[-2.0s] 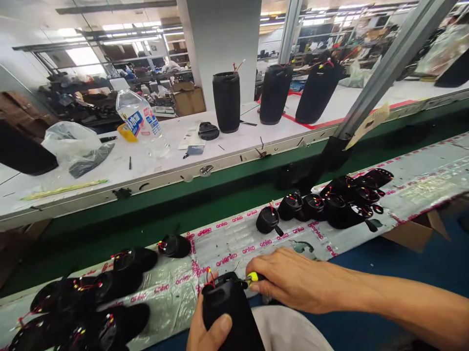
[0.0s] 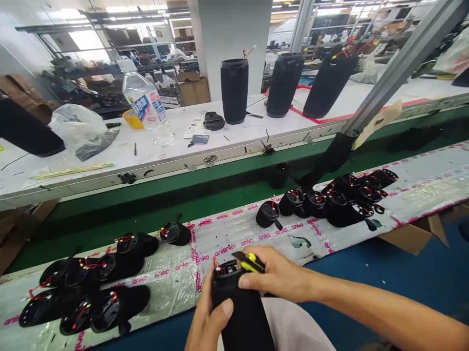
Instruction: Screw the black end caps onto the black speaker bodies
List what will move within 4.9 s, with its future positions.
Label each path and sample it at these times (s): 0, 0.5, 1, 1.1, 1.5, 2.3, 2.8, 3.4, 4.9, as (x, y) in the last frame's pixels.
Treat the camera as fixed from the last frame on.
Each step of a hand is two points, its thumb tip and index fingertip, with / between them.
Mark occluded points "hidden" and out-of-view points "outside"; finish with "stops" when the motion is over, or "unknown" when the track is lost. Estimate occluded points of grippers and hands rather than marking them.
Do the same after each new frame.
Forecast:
yellow and black screwdriver: (251, 262) (257, 254) (249, 286) (250, 286) (252, 284) (254, 289) hidden hidden hidden
black speaker body with wires: (242, 306) (231, 309) (229, 313) (230, 314) (230, 312) (233, 316) (231, 318) (231, 321) (230, 324)
left hand: (223, 288)/(216, 262) (224, 294)/(219, 265) (227, 297)/(216, 265) (227, 297)/(217, 266) (230, 295)/(220, 267) (234, 301)/(215, 271) (231, 304)/(207, 276) (233, 304)/(207, 276) (232, 297)/(209, 273)
right hand: (237, 288)/(247, 275) (247, 261)/(241, 255) (245, 289)/(251, 285) (246, 290)/(251, 286) (248, 290)/(251, 282) (250, 294)/(254, 288) (269, 287)/(258, 294) (261, 287)/(257, 292) (259, 286)/(254, 291)

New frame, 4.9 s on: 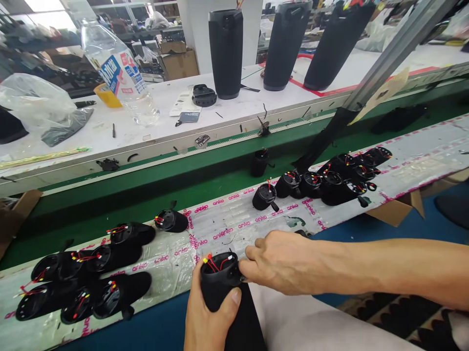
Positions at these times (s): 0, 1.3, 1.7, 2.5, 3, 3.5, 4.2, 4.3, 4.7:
yellow and black screwdriver: hidden (236, 281) (233, 282) (228, 282) (225, 282) hidden hidden hidden (236, 268)
black speaker body with wires: (231, 303) (219, 307) (219, 308) (219, 304) (214, 307) (215, 309) (215, 305) (214, 304) (218, 303)
left hand: (232, 279)/(208, 257) (208, 279)/(187, 263) (210, 279)/(186, 265) (210, 274)/(185, 267) (198, 279)/(185, 268) (200, 279)/(183, 268) (207, 273)/(183, 266) (204, 270)/(184, 267) (195, 270)/(186, 259)
right hand: (258, 266)/(253, 271) (233, 286)/(240, 284) (234, 283)/(239, 284) (246, 280)/(234, 286) (230, 285)/(228, 287) (236, 280)/(230, 286) (241, 287)/(231, 292) (237, 286)/(229, 291) (228, 279)/(226, 266)

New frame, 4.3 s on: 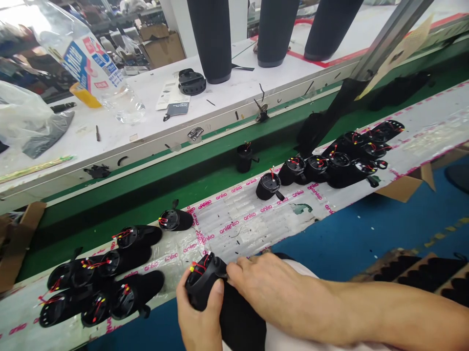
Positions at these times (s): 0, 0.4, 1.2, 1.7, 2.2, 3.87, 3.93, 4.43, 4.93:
yellow and black screwdriver: hidden (245, 267) (249, 263) hidden hidden (249, 253) (250, 254) (276, 230) (249, 229)
black speaker body with wires: (226, 304) (227, 304) (227, 305) (224, 310) (228, 309) (232, 311) (233, 310) (233, 312) (206, 300)
left hand: (212, 272)/(192, 268) (203, 274)/(193, 260) (222, 276)/(215, 249) (224, 277)/(220, 250) (228, 275)/(220, 249) (215, 275)/(215, 251) (221, 277)/(215, 250) (237, 273)/(217, 248) (198, 266)/(188, 256)
right hand: (248, 285)/(240, 291) (238, 280)/(235, 265) (239, 268)/(250, 258) (240, 265)/(249, 253) (243, 266)/(253, 254) (241, 262)/(252, 254) (242, 261)/(253, 254) (257, 251)/(257, 257) (241, 238)/(238, 233)

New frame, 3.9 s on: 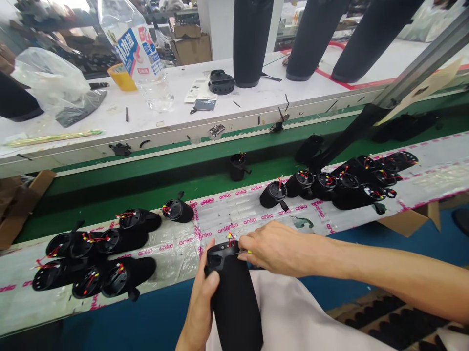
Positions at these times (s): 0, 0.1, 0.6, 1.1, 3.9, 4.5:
yellow and black screwdriver: (249, 253) (250, 253) (279, 235) (253, 229) (249, 251) (253, 259)
black speaker body with wires: (234, 297) (235, 297) (235, 298) (204, 287) (175, 237) (175, 237)
black speaker body with wires: (237, 167) (237, 167) (237, 167) (237, 167) hidden (233, 282)
left hand: (214, 266)/(214, 244) (220, 269)/(214, 244) (236, 268)/(217, 243) (196, 256)/(186, 246) unknown
right hand: (241, 259)/(252, 254) (241, 258)/(253, 254) (257, 251)/(256, 257) (244, 235)/(241, 231) (249, 260)/(255, 251) (262, 252)/(263, 254)

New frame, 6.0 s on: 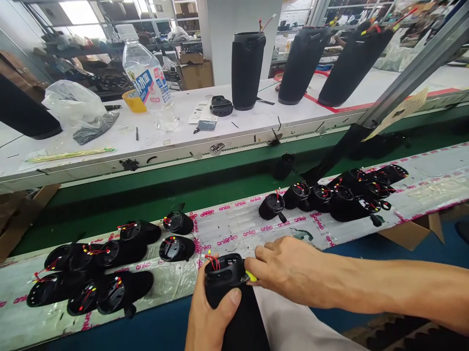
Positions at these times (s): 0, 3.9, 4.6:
yellow and black screwdriver: (251, 277) (258, 279) (258, 284)
black speaker body with wires: (234, 303) (235, 294) (235, 302)
right hand: (253, 276)/(258, 272) (254, 289)/(259, 278) (251, 289)/(260, 281)

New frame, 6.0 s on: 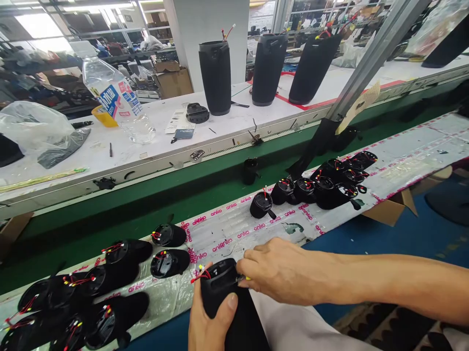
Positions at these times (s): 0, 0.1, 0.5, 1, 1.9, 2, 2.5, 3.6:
yellow and black screwdriver: (248, 279) (247, 284) (263, 273) (282, 261) (248, 284) (247, 283) (249, 282) (285, 251)
black speaker body with wires: (232, 306) (233, 306) (234, 310) stops
right hand: (242, 283)/(252, 275) (242, 286)/(252, 279) (248, 285)/(253, 283) (258, 280)/(254, 283) (244, 289)/(252, 281) (243, 288)/(251, 281) (244, 288)/(252, 280) (254, 281)/(252, 281)

